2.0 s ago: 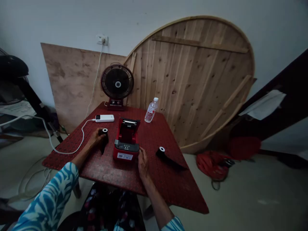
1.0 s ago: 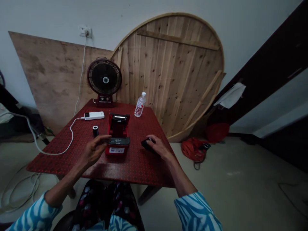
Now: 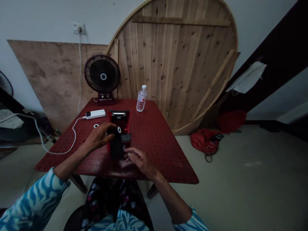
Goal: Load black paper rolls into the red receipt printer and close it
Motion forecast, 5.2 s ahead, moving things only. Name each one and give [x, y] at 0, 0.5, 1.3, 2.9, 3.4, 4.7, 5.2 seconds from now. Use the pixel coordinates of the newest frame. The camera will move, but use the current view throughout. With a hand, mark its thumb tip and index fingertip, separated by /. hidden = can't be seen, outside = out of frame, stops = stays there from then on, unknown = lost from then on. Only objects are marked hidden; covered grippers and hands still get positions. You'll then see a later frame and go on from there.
black paper roll with white core: [115, 131] [121, 128] hidden hidden hidden hidden hidden
left hand: [112, 135]/[117, 129] [118, 132]/[121, 132] [116, 135]/[120, 136] [113, 145]/[109, 131] [105, 130]/[108, 130] [107, 136]/[109, 127] [118, 129]/[120, 128]
right hand: [129, 153]/[124, 151] [140, 154]/[136, 153] [132, 114]/[131, 111] [134, 135]/[130, 130] stops

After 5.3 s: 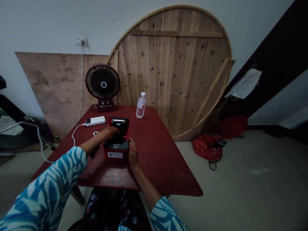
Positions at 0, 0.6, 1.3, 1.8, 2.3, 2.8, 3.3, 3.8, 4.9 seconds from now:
black paper roll with white core: hidden [121, 133] [135, 151] [146, 142] stops
left hand: [118, 138]/[120, 137] [118, 136]/[121, 133] [132, 157]/[133, 147] [117, 172]/[121, 162] [107, 183]/[112, 178] [110, 190]/[115, 182] [99, 193]/[115, 197] [109, 191]/[114, 181] [120, 191]/[121, 188]
right hand: [131, 142]/[128, 137] [131, 143]/[129, 138] [138, 153]/[136, 145] [144, 143]/[146, 139] [144, 145]/[146, 140] [162, 174]/[163, 166] unknown

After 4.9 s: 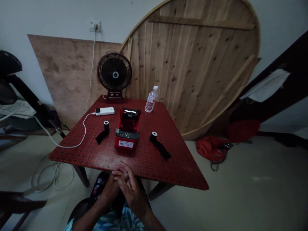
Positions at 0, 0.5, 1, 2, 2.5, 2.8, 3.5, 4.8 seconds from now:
black paper roll with white core: [106, 126] [106, 126] [106, 125] [106, 124] [106, 124] [112, 123] [127, 122] hidden
left hand: [130, 177]/[130, 175] [100, 124]/[99, 122] [107, 127]/[105, 120] unknown
right hand: [121, 179]/[120, 164] [177, 157]/[178, 151] [176, 147]/[176, 142] [162, 140]/[159, 137] [162, 140]/[158, 138] [161, 140]/[157, 138] [160, 140]/[156, 138] [168, 137]/[164, 133]

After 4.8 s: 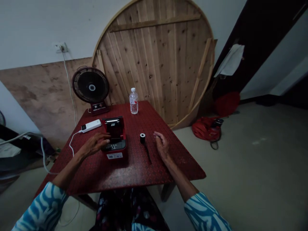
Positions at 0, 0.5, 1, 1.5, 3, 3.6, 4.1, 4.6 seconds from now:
red receipt printer: [115, 141] [115, 141] [117, 142] [115, 143] [117, 146] [116, 145] [117, 148] [116, 145]
left hand: [109, 141]/[112, 136] [110, 147]/[110, 141] [112, 144]/[114, 143] [115, 149]/[116, 147] [103, 147]/[104, 142] [105, 148]/[106, 141] [106, 149]/[107, 141] [112, 137]/[117, 137]
right hand: [155, 136]/[152, 132] [126, 119]/[124, 114] [119, 117]/[116, 116] [121, 129]/[118, 132] [135, 150]/[133, 145] [134, 153]/[131, 149] stops

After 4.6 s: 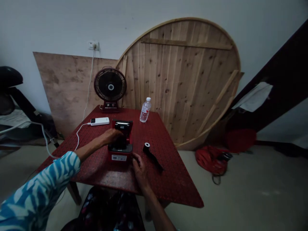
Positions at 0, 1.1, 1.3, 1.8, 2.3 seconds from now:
black paper roll with white core: hidden [98, 131] [99, 139] stops
left hand: [118, 137]/[122, 138] [99, 135]/[98, 130] [101, 142]/[101, 135] [86, 155]/[84, 145] unknown

